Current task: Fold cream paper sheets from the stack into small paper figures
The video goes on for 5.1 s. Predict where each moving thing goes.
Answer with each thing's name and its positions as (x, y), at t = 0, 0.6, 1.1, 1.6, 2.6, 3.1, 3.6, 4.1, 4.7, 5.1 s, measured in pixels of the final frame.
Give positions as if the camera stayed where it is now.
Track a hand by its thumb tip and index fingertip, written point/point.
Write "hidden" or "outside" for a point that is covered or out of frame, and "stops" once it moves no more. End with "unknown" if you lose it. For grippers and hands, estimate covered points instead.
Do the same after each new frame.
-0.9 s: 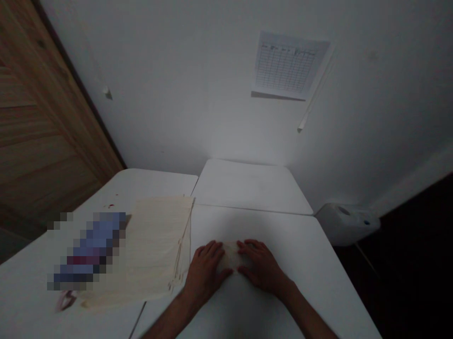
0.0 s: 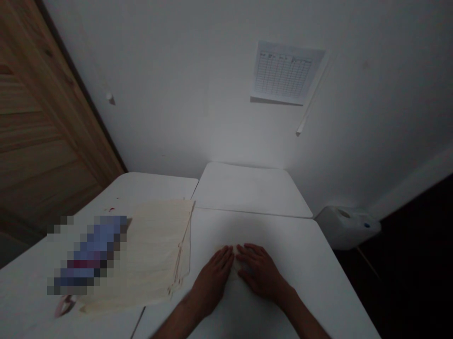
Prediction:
left hand: (220, 273)/(236, 257) (226, 272)/(230, 252) (224, 273)/(231, 252) (224, 263)/(231, 256) (234, 272)/(237, 264) (235, 274)/(238, 266) (233, 274)/(236, 264) (233, 275)/(237, 264) (230, 274)/(237, 263) (228, 275)/(234, 263)
right hand: (242, 274)/(236, 257) (242, 274)/(235, 256) (242, 272)/(239, 246) (242, 272)/(238, 257) (248, 285)/(248, 289) (248, 276)/(243, 276) (246, 264)/(242, 263) (245, 258)/(241, 253) (245, 259)/(239, 251) (243, 264)/(235, 258)

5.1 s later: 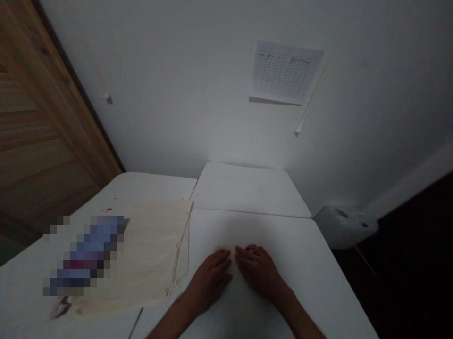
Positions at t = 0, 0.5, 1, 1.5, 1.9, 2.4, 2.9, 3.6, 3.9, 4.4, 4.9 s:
small folded cream paper: (233, 263) (229, 263) (225, 263) stops
left hand: (227, 275)/(233, 263) (220, 275)/(226, 266) (210, 279)/(218, 272) (215, 256)/(216, 245) (215, 253)/(218, 239) (215, 255)/(218, 246) (218, 253)/(221, 245) (217, 253)/(224, 251) (209, 259)/(217, 253) (208, 260)/(214, 259) (209, 259)/(216, 261)
right hand: (242, 264)/(234, 258) (239, 277)/(235, 258) (239, 276)/(234, 259) (233, 273)/(231, 258) (233, 256)/(231, 252) (232, 256)/(228, 240) (229, 250)/(229, 251) (236, 253)/(235, 254) (237, 254)/(236, 256) (239, 260)/(239, 261) (240, 259)/(239, 262)

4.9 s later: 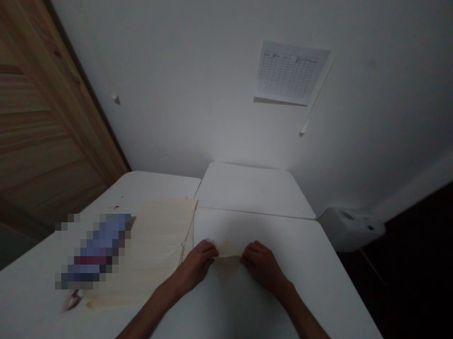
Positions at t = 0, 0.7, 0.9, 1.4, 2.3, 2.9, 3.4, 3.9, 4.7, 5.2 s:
left hand: (213, 258)/(220, 260) (222, 286)/(233, 267) (222, 287)/(233, 271) (224, 286)/(234, 276) (220, 281)/(229, 278) (214, 284)/(229, 284) (221, 280)/(232, 276) (229, 291)/(235, 274) (204, 272)/(212, 275) (209, 278)/(212, 279)
right hand: (243, 259)/(243, 262) (245, 264)/(239, 263) (246, 264)/(239, 262) (245, 268)/(236, 264) (244, 271)/(239, 268) (245, 273)/(239, 271) (247, 268)/(240, 263) (249, 262)/(245, 262) (250, 265)/(250, 269) (249, 269)/(249, 271)

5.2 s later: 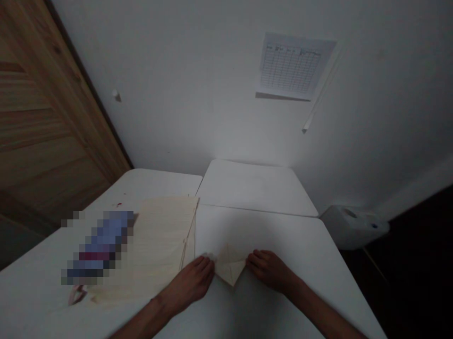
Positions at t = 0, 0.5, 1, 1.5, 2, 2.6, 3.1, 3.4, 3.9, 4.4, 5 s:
left hand: (211, 274)/(214, 275) (208, 277)/(216, 274) (206, 281)/(215, 270) (229, 291)/(236, 272) (229, 290)/(238, 285) (231, 294)/(238, 287) (232, 291)/(237, 289) (232, 294)/(238, 292) (232, 296)/(238, 293) (233, 294)/(239, 293) (227, 284)/(234, 285)
right hand: (251, 266)/(250, 268) (251, 267)/(251, 268) (256, 269)/(248, 262) (257, 267)/(247, 262) (246, 268)/(239, 265) (246, 271)/(239, 267) (246, 272)/(238, 267) (246, 273)/(238, 267) (237, 264)/(235, 267) stops

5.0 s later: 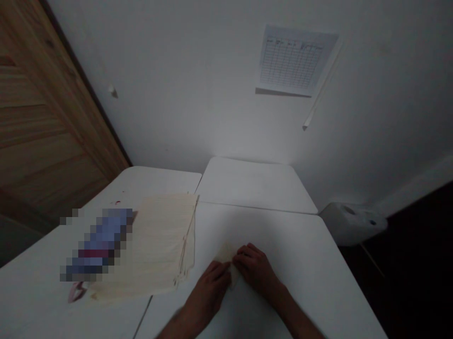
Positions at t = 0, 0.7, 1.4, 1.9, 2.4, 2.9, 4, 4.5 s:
small folded cream paper: (228, 259) (229, 258) (232, 259) (230, 258) (233, 262) (234, 262) (227, 264) (225, 267)
left hand: (227, 280)/(234, 281) (231, 283)/(237, 273) (231, 282)/(237, 275) (230, 281)/(237, 275) (229, 282)/(236, 276) (228, 283)/(236, 276) (220, 285)/(227, 274) (208, 290)/(214, 275)
right hand: (236, 260)/(234, 265) (243, 264)/(234, 265) (250, 262)/(239, 262) (245, 268)/(234, 264) (257, 269)/(246, 257) (249, 271)/(240, 263) (236, 268)/(229, 269) (236, 268)/(229, 267)

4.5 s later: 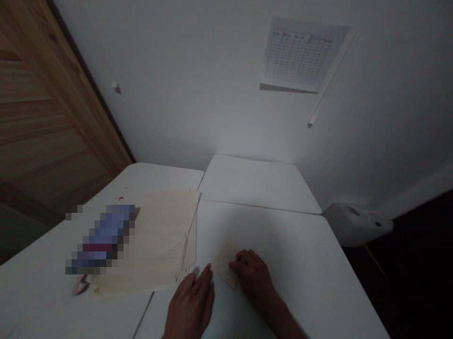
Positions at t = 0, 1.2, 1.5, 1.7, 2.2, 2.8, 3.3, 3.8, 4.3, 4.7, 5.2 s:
small folded cream paper: (226, 266) (230, 257) (227, 260) (227, 260) (226, 262) (228, 264) (229, 265) (230, 263) stops
left hand: (209, 288)/(215, 273) (230, 285)/(237, 281) (229, 290)/(237, 285) (228, 292)/(237, 287) (227, 296)/(237, 289) (212, 275)/(226, 269) (219, 277)/(227, 275) (223, 277)/(227, 270) (228, 271)/(226, 272) (228, 268)/(228, 260) (229, 282)/(226, 261)
right hand: (237, 266)/(230, 265) (241, 254)/(237, 254) (237, 257)/(237, 253) (237, 257)/(237, 253) (235, 259)/(237, 254) (235, 259)/(237, 253) (234, 259)/(238, 254) (245, 255)/(245, 256) (250, 255)/(249, 258) stops

